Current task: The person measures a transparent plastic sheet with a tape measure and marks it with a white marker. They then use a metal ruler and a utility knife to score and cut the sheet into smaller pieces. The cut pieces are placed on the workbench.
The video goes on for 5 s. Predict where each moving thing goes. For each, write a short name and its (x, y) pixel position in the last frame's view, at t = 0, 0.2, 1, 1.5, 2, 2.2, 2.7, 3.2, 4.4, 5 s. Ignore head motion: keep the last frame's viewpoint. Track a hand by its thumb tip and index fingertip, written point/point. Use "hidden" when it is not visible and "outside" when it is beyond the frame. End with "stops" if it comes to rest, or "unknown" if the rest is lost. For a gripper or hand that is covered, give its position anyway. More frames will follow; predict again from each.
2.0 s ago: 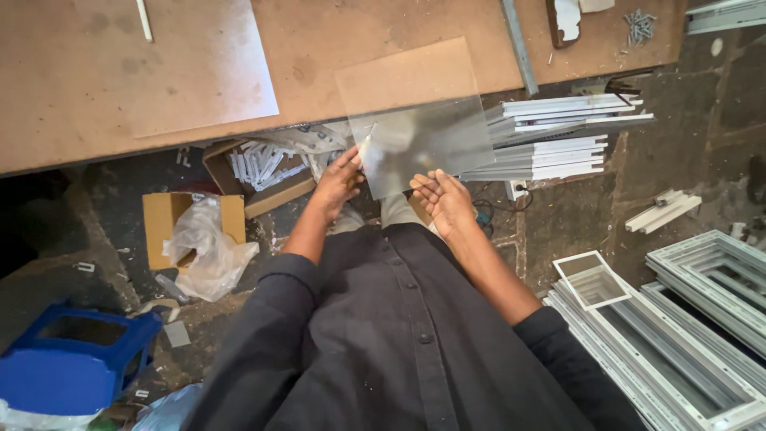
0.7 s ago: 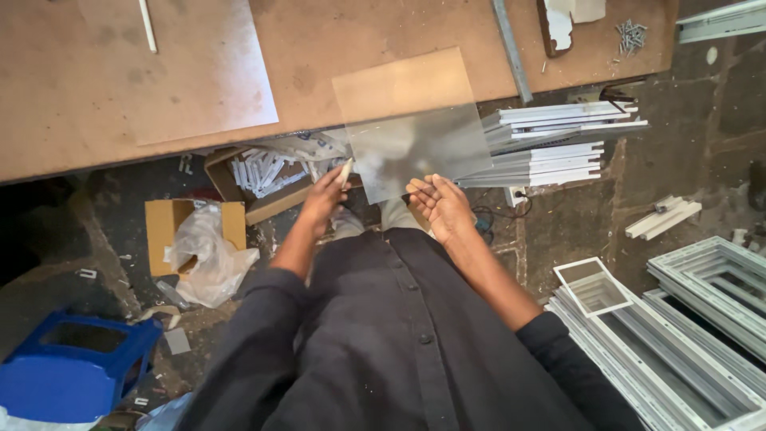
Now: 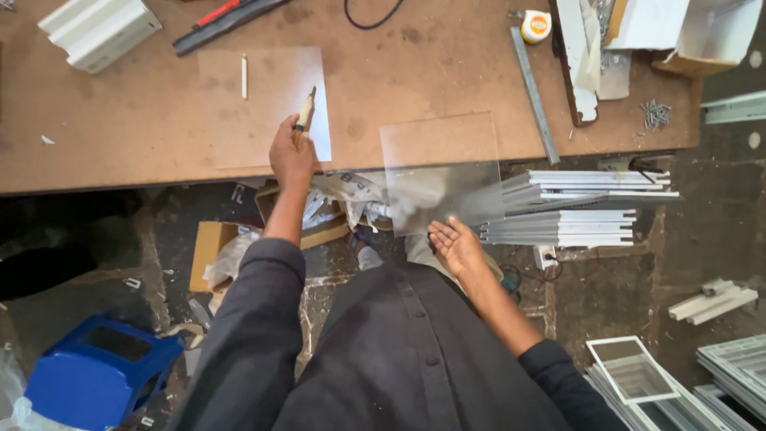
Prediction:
clear rectangular sheet: (442, 172) (442, 173) (436, 174) (428, 168) (429, 171) (430, 169) (434, 176) (426, 179) (434, 152) (431, 148)
left hand: (307, 125)/(296, 100) (308, 126)/(304, 99) (395, 211)/(392, 210) (389, 203)/(378, 199) (411, 214)/(411, 214) (412, 210)/(410, 210) (416, 214)/(416, 214) (412, 221)/(411, 220) (416, 171)/(415, 168) (411, 172)/(410, 173)
right hand: (450, 209)/(440, 210) (450, 210)/(435, 212) (448, 215)/(437, 216) (488, 192)/(482, 192) (483, 193)/(478, 197) (495, 174)/(503, 181) (432, 118)/(455, 135) (434, 114)/(459, 139) (502, 162)/(493, 153) (494, 159)/(489, 145)

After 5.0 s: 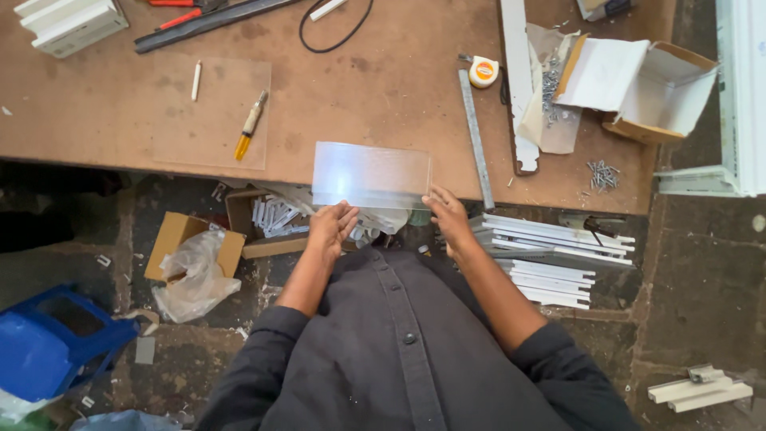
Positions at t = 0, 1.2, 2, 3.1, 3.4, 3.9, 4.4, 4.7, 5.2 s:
clear rectangular sheet: (372, 176) (369, 156) (361, 111) stops
left hand: (344, 196)/(346, 197) (345, 163)/(342, 171) (330, 130)/(335, 130) (246, 238)/(240, 240) (210, 239)/(208, 233) (241, 249)/(242, 244) (221, 263)/(219, 259) (226, 260)/(223, 255) (213, 155)/(208, 157)
right hand: (423, 195)/(428, 182) (460, 216)/(450, 215) (492, 255)/(483, 253) (394, 254)/(395, 255) (344, 282)/(353, 278) (354, 313)/(365, 318) (337, 305)/(350, 302) (346, 316)/(356, 315) (355, 313)/(364, 311)

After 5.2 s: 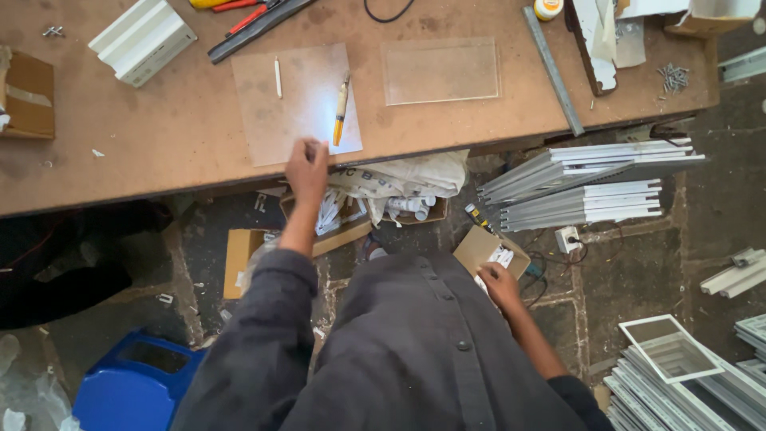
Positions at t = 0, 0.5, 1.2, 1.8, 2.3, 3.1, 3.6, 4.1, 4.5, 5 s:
yellow-handled glass cutter: (341, 110) (342, 106) (472, 158) (507, 168) (513, 185) (472, 192) (435, 212) (429, 217) (425, 222) (431, 224)
left hand: (326, 139)/(318, 143) (349, 133)/(334, 135) (472, 183)/(474, 189) (474, 177)/(470, 175) (494, 168)/(492, 160) (447, 179)/(440, 155) (414, 197)/(407, 165) (406, 199)/(401, 169) (407, 203)/(403, 175) (412, 205)/(409, 178)
right hand: (473, 261)/(477, 259) (496, 278)/(496, 282) (514, 177)/(502, 177) (512, 166)/(505, 166) (526, 178)/(505, 179) (486, 190)/(465, 198) (445, 213)/(426, 217) (437, 218)/(422, 223) (436, 222)/(422, 231) (440, 227)/(424, 231)

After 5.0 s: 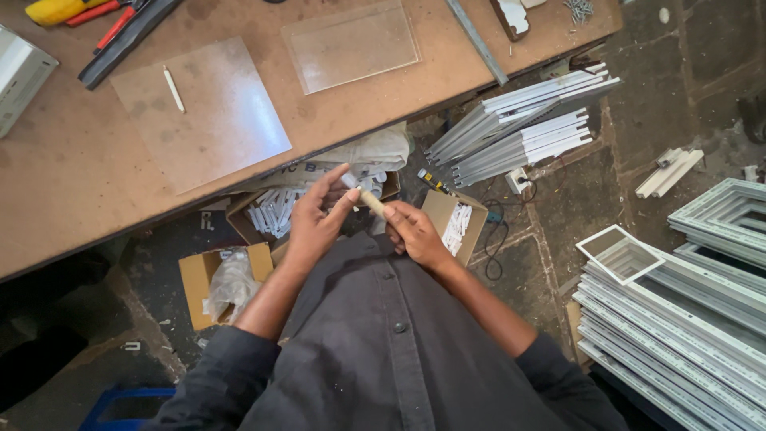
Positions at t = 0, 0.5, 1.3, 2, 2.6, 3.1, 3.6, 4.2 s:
yellow-handled glass cutter: (379, 208) (388, 209) (382, 171) (401, 133) (383, 150) (376, 159) (382, 166) (346, 160)
small silver screw: (510, 51) (510, 51) (510, 51) (510, 51) (508, 49) (506, 85) hidden hidden
left hand: (355, 195)/(344, 167) (367, 192)/(361, 167) (386, 164)/(392, 167) (415, 120)/(414, 124) (397, 135)/(397, 140) (390, 148)/(390, 150) (398, 155)/(399, 162) (368, 156)/(359, 152)
right hand: (389, 209)/(374, 216) (397, 212)/(385, 217) (408, 201)/(402, 179) (469, 127)/(467, 130) (503, 52)/(506, 53) (508, 83)/(507, 77) (568, 8)/(559, 6) (459, 150)/(454, 152)

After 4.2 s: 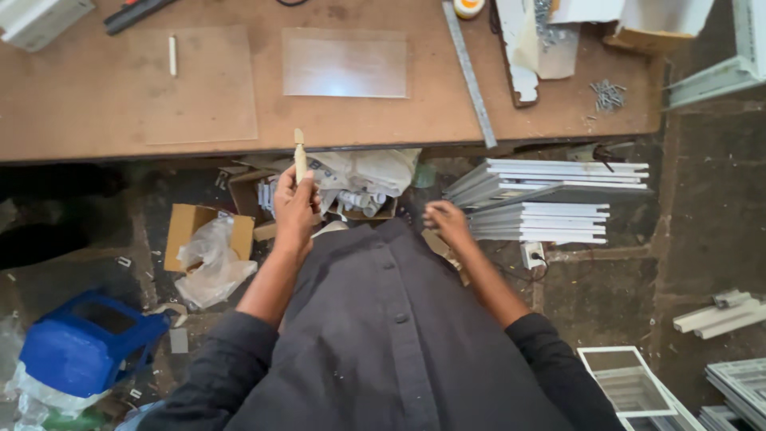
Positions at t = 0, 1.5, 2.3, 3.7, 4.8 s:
yellow-handled glass cutter: (300, 170) (185, 73) (199, 77) stops
left hand: (310, 174)/(309, 167) (195, 89)/(183, 57) (218, 113)/(199, 103) (236, 226)/(238, 206) (292, 199)/(308, 211)
right hand: (422, 201)/(420, 200) (362, 224)/(363, 224) (385, 289)/(388, 285) (350, 269)/(353, 278) (297, 239)/(293, 233)

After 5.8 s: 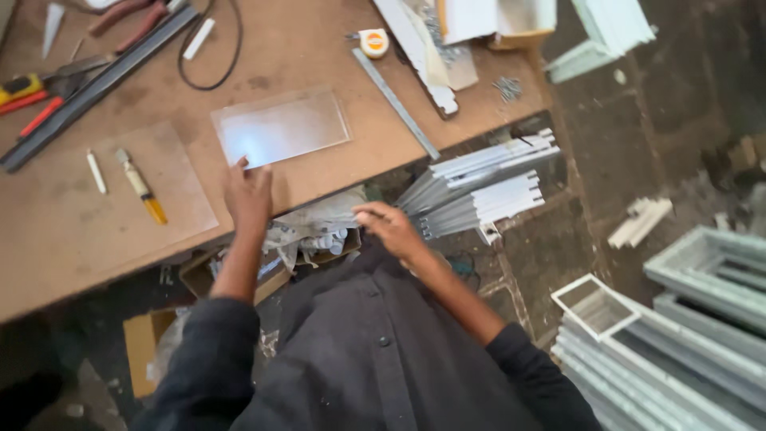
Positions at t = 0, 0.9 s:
left hand: (272, 160)/(248, 152) (229, 140)/(226, 128)
right hand: (359, 216)/(351, 210) (346, 125)/(336, 101)

